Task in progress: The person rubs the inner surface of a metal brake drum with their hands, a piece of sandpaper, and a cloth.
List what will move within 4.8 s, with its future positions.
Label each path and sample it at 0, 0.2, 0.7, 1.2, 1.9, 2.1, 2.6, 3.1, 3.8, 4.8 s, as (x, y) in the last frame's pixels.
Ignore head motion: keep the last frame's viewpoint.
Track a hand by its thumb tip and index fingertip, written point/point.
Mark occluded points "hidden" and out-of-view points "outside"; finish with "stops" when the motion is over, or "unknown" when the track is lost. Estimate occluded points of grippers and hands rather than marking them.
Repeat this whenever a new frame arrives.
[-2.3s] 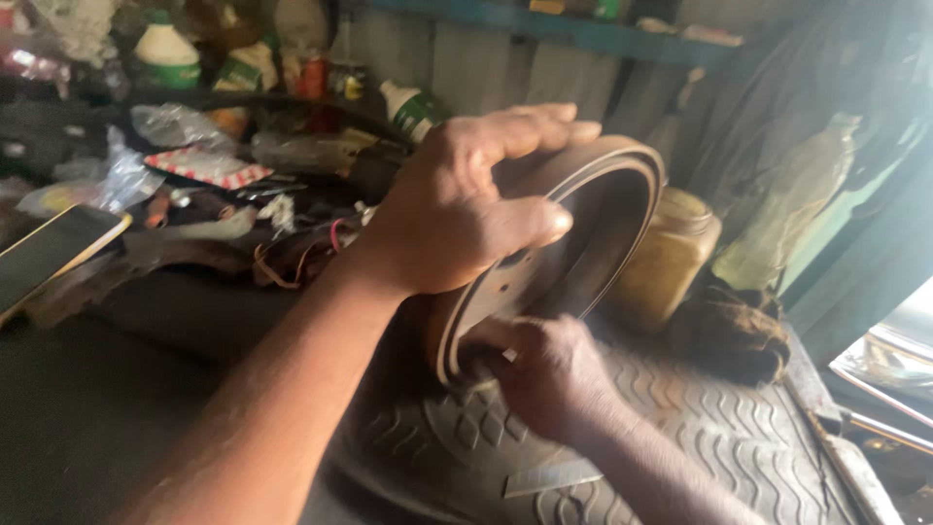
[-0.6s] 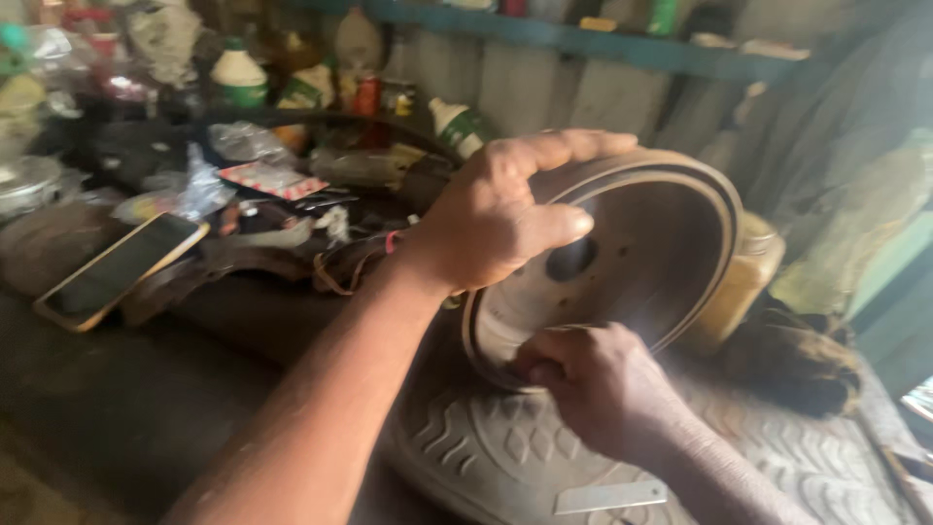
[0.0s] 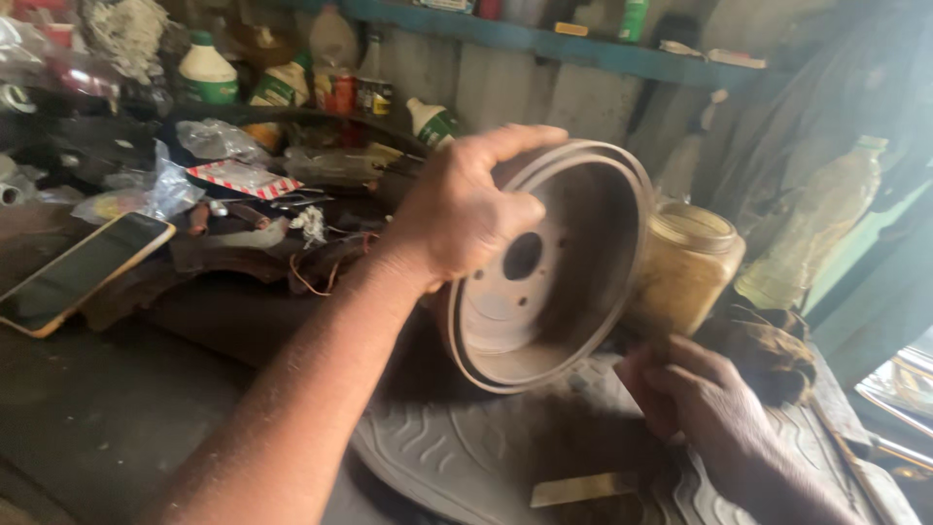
metal brake drum: (545, 265) (551, 268) (562, 288) stops
reddish sandpaper piece: (641, 389) (665, 346) (676, 370) (701, 397) (763, 461) stops
flat metal blade: (585, 489) (585, 489) (585, 489) (585, 489) (582, 505) (585, 507) (625, 403) (624, 394) (636, 368) (599, 410)
left hand: (525, 211)/(552, 143) (527, 207)/(547, 141) (545, 205)/(562, 153) (556, 213)/(569, 162) (559, 204)/(572, 151) (554, 202)/(567, 153) (559, 212)/(567, 155) (567, 215)/(569, 152) (562, 214)/(570, 157) (557, 215)/(563, 154)
right hand: (648, 367)/(628, 365) (680, 351)/(666, 342) (688, 378)/(673, 367) (703, 432)/(701, 407) (613, 522)/(617, 504) outside/(623, 501) (645, 406)/(654, 410) (633, 402)/(653, 409) (641, 365)/(665, 376) (603, 405)/(632, 421)

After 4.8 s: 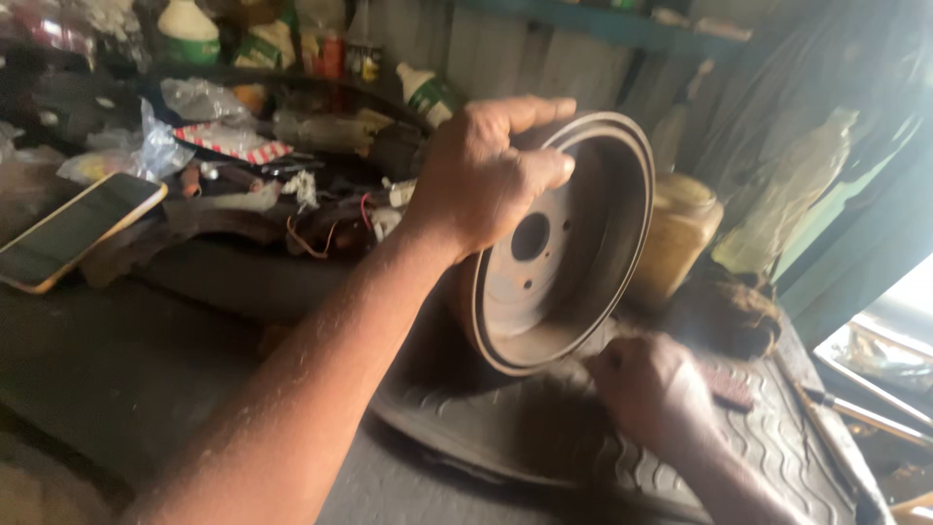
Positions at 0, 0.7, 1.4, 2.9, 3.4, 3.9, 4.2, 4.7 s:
metal brake drum: (555, 244) (552, 246) (554, 246) (561, 246) (560, 244) (561, 247) (558, 248) (601, 282)
flat metal blade: (582, 360) (589, 365) (597, 371) (563, 381) (535, 379) (679, 283) (630, 282) (779, 246)
left hand: (558, 169)/(562, 110) (559, 164)/(566, 103) (553, 166)/(566, 113) (553, 166)/(568, 113) (553, 163)/(567, 111) (552, 168)/(568, 115) (553, 166)/(566, 113) (505, 188)/(523, 197)
right hand: (585, 356)/(611, 370) (693, 304)/(682, 305) (609, 369)/(608, 380) (581, 383)/(566, 382) (566, 391)/(547, 386) (677, 311)/(664, 303) (647, 308)/(636, 301) (774, 336)/(752, 300)

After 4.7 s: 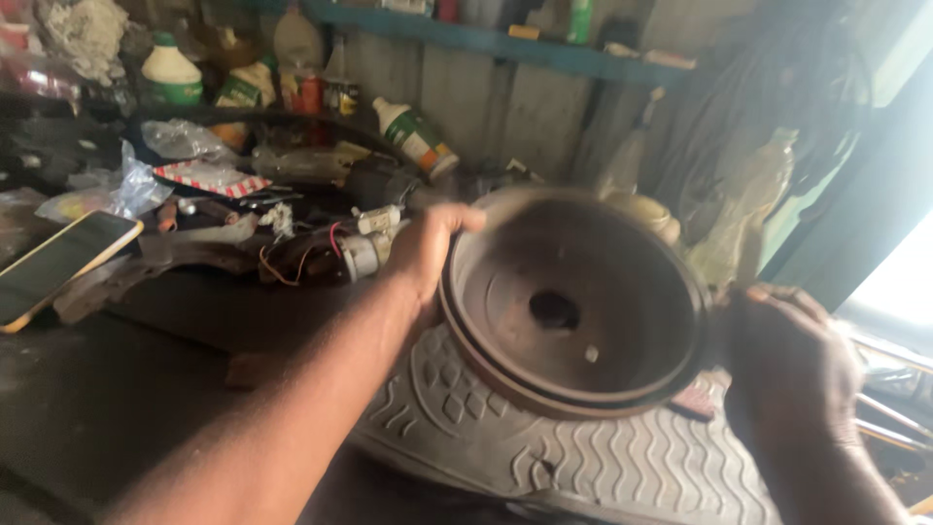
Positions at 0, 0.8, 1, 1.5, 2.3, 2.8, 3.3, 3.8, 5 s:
metal brake drum: (574, 302) (536, 350) (536, 353) (543, 352) (526, 344) (517, 354) (531, 356) (529, 353) (507, 349)
flat metal blade: (748, 260) (670, 325) (640, 336) (646, 358) (640, 342) (652, 339) hidden hidden hidden
left hand: (475, 214)/(496, 222) (465, 234)/(469, 226) (486, 254)/(485, 240) (475, 278)/(489, 256) (438, 284)/(431, 266) (442, 269)/(459, 260) (445, 273)/(462, 256) (441, 273)/(455, 251) (560, 484)/(551, 390)
right hand: (749, 349)/(724, 314) (707, 336)/(690, 323) (683, 351)/(670, 336) (672, 376)/(668, 371) (677, 367)/(671, 354) (684, 339)/(675, 325) (648, 368)/(642, 342) (655, 367)/(638, 364) (724, 361)/(726, 354)

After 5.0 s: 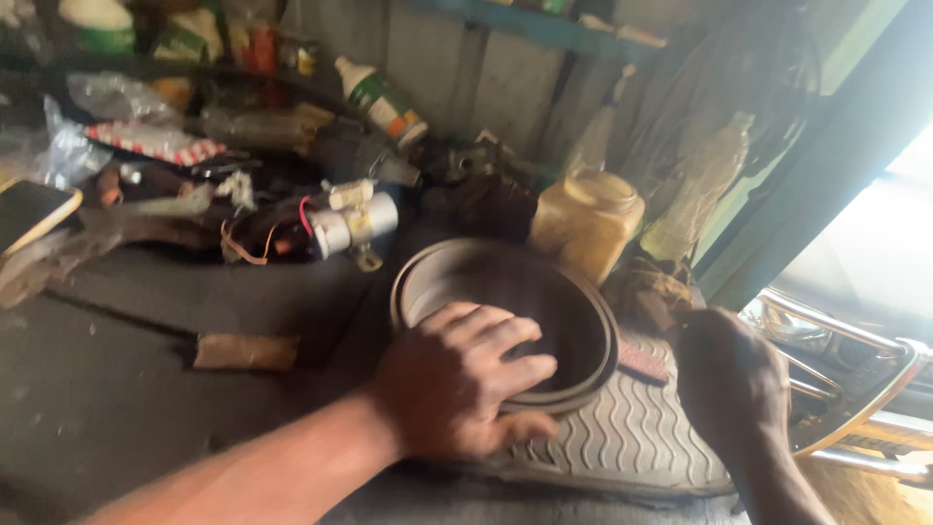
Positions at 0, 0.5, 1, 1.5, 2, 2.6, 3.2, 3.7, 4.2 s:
metal brake drum: (504, 324) (533, 322) (521, 319) (526, 318) (531, 316) (526, 313) (524, 313) stops
flat metal blade: hidden (680, 329) hidden hidden hidden (613, 328) (539, 346) (601, 335) (651, 326)
left hand: (551, 439)/(541, 359) (499, 270)/(489, 273) (437, 251)/(437, 241) (436, 251)/(439, 240) (432, 250)/(438, 241) (430, 250)/(435, 237) (428, 251)/(436, 238) (432, 253)/(436, 240) (425, 226)/(441, 251)
right hand: (680, 335)/(682, 329) (701, 348)/(685, 334) (624, 306)/(611, 293) (640, 314)/(626, 303) (627, 357)/(618, 358) (633, 330)/(634, 334) (570, 385)/(559, 370) (630, 343)/(617, 338) (654, 345)/(645, 336)

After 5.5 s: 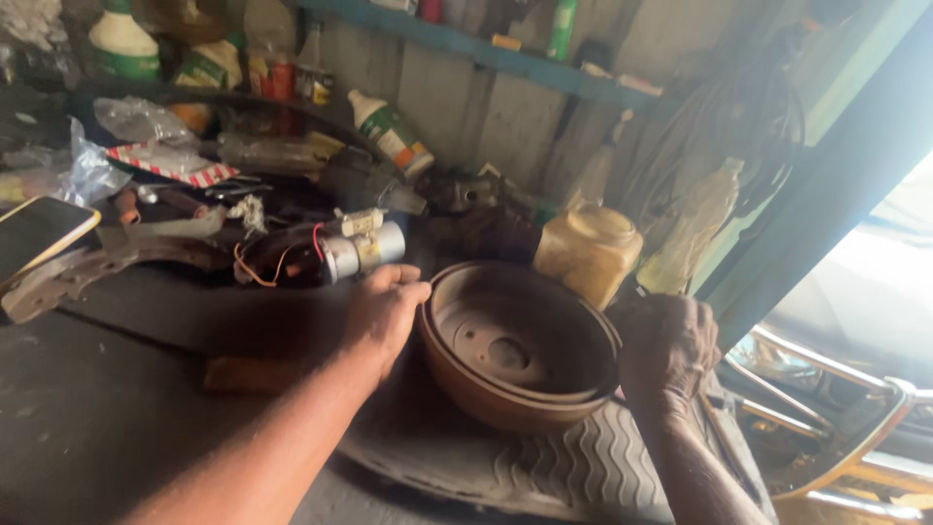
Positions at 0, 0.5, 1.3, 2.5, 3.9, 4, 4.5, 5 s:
flat metal blade: hidden (587, 304) hidden hidden hidden hidden (595, 379) (598, 377)
right hand: (642, 304)/(650, 303) (603, 308)/(600, 299) (620, 386)/(604, 378) (561, 427)/(546, 405) (594, 321)/(591, 310) (595, 315)/(589, 314) (623, 386)/(607, 385) (626, 384)/(617, 379)

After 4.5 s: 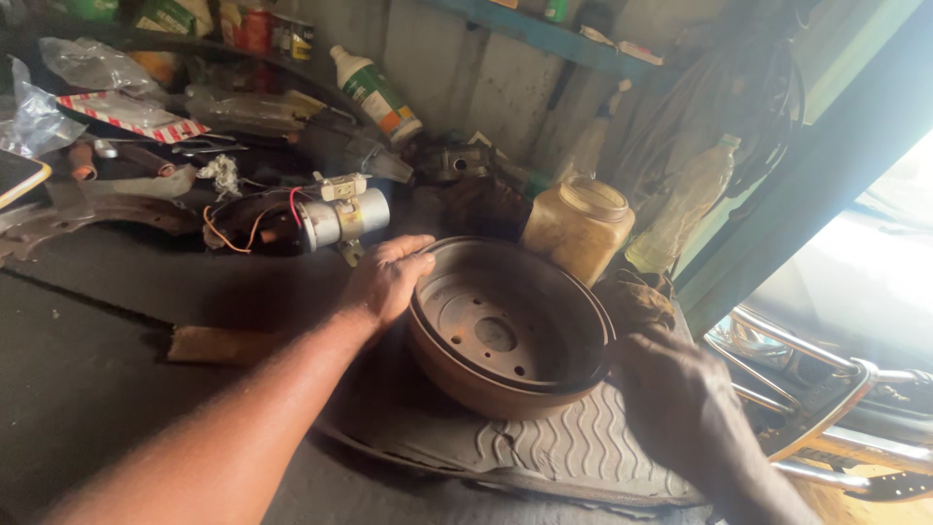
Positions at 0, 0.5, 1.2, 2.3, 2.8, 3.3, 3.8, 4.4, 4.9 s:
flat metal blade: (596, 353) (599, 351) (510, 360) hidden hidden hidden hidden hidden hidden
left hand: (427, 259)/(433, 242) (426, 261)/(427, 242) (424, 258)/(427, 243) (420, 240)/(421, 256) (421, 254)/(424, 244) (420, 256)/(422, 247) (422, 256)/(424, 246) (426, 253)/(428, 244) (428, 260)/(430, 251)
right hand: (625, 361)/(608, 360) (627, 359)/(619, 354) (542, 381)/(537, 368) (631, 298)/(628, 283) (608, 317)/(594, 296) (552, 376)/(545, 359) (580, 367)/(569, 356) (528, 386)/(538, 381) (522, 392)/(517, 386)

